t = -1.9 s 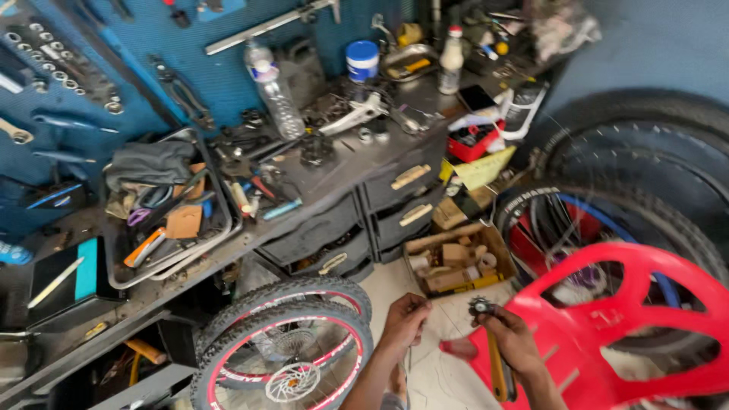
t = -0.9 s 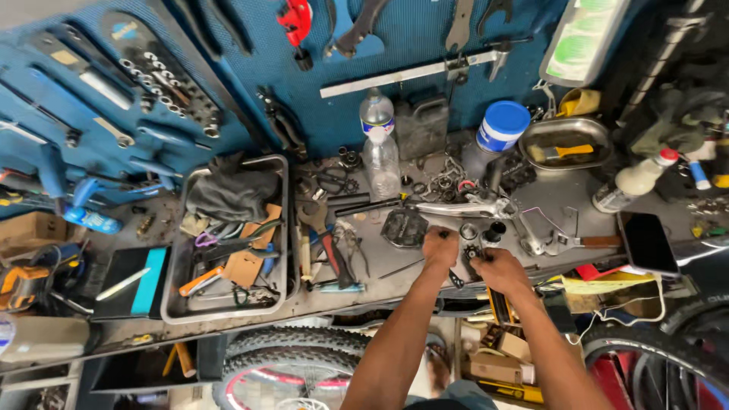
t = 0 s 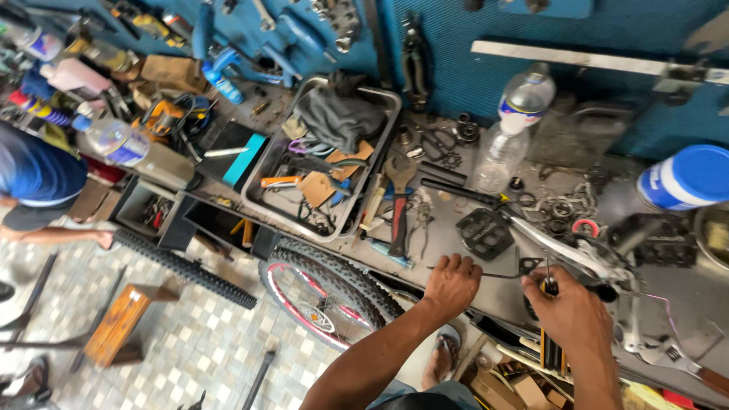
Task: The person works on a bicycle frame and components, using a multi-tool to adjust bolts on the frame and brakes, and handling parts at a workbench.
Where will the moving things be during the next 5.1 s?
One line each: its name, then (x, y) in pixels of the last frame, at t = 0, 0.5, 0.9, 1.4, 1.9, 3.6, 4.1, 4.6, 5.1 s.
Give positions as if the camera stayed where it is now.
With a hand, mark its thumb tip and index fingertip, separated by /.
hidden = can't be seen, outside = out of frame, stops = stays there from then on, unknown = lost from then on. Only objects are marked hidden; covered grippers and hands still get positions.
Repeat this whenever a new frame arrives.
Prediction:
yellow folding multi-tool: (552, 342) (561, 337) (483, 293) (424, 252) hidden hidden hidden hidden hidden
dark grey rag: (338, 116) (338, 116) (338, 116) (338, 116) (336, 138) (242, 292) (293, 280) (294, 255) (295, 224)
small black toothed pulley wheel: (531, 281) (534, 290) (536, 298) stops
left hand: (468, 282)/(470, 274) (443, 275)/(442, 263) (398, 221)/(388, 215) (326, 292)/(332, 295) (305, 312)/(293, 297) (241, 304)/(245, 302) (248, 293)/(256, 275) (266, 289)/(289, 257) (276, 293)/(286, 277)
right hand: (523, 282)/(539, 277) (533, 277)/(545, 273) (452, 250)/(461, 246) (403, 217)/(419, 196) (338, 188)/(334, 170) unknown

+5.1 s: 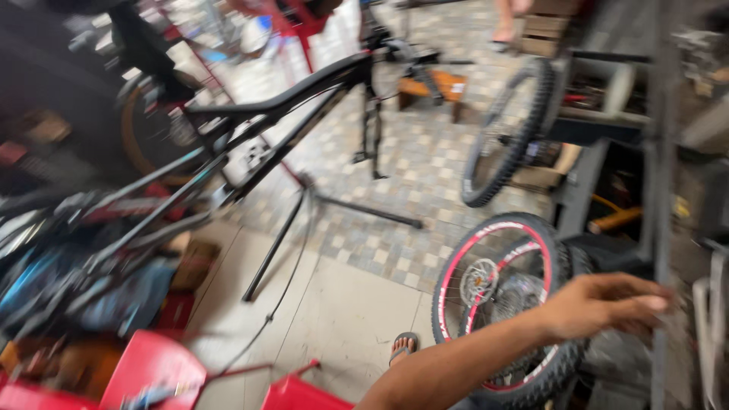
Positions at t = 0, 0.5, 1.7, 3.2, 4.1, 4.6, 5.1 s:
yellow folding multi-tool: hidden outside (509, 292) (220, 193) (193, 178) (196, 190) (218, 193)
left hand: (656, 299)/(667, 301) (670, 364)/outside (473, 234)/(488, 237) (209, 174)/(219, 178) (191, 186)/(193, 157) (192, 181)/(199, 184) (210, 163)/(211, 163)
right hand: (649, 268)/(663, 259) outside (541, 285)/(522, 263) (216, 192)/(225, 181) (224, 161)/(217, 161) (206, 176)/(212, 173) (221, 178)/(225, 174)

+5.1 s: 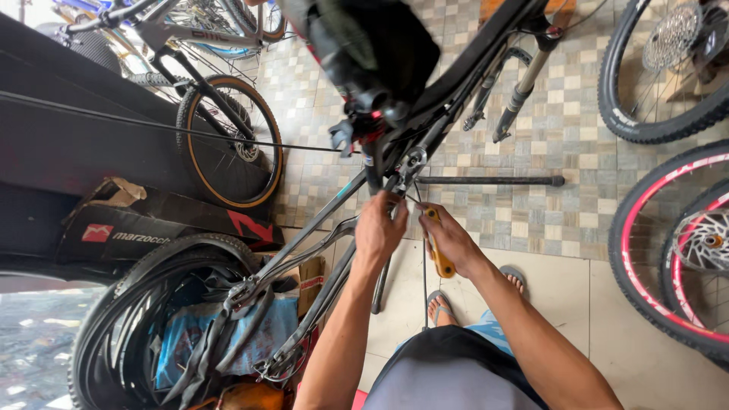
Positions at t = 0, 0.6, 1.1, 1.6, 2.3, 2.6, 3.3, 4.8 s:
yellow folding multi-tool: (437, 243) (411, 225) (416, 229) (438, 214) (423, 234) (416, 228) (410, 227) (407, 224)
left hand: (404, 202)/(398, 200) (368, 211)/(360, 208) (370, 214)/(357, 202) (440, 231)/(434, 194) (381, 192)/(380, 192) (381, 198)/(371, 193) (378, 196)/(375, 200) (383, 196)/(376, 201)
right hand: (422, 219)/(415, 207) (397, 201)/(390, 200) (407, 196)/(394, 201) (439, 178)/(416, 187) (407, 201)/(403, 206) (407, 197)/(403, 198) (404, 197)/(403, 196) (399, 201)/(399, 207)

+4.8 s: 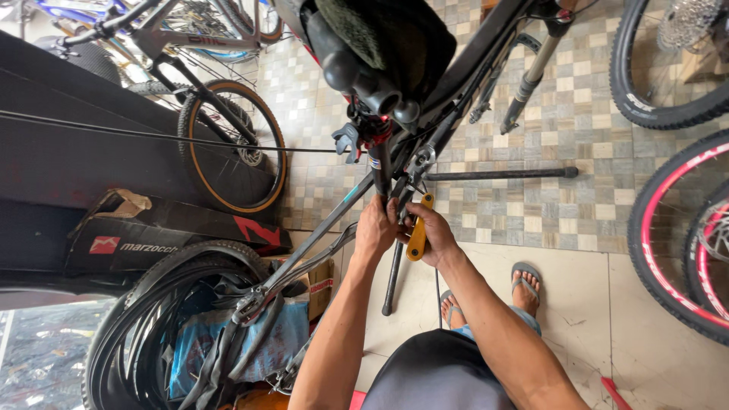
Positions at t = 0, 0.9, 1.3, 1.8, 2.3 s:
yellow folding multi-tool: (419, 228) (457, 172) (461, 204) (501, 211) (503, 227)
left hand: (394, 200)/(387, 204) (394, 195)/(388, 206) (388, 175)/(384, 176) (407, 171)/(420, 164) (407, 193)/(425, 175)
right hand: (410, 205)/(410, 211) (441, 176)/(436, 174) (442, 206)/(440, 191) (486, 183)/(469, 210) (485, 237)/(499, 214)

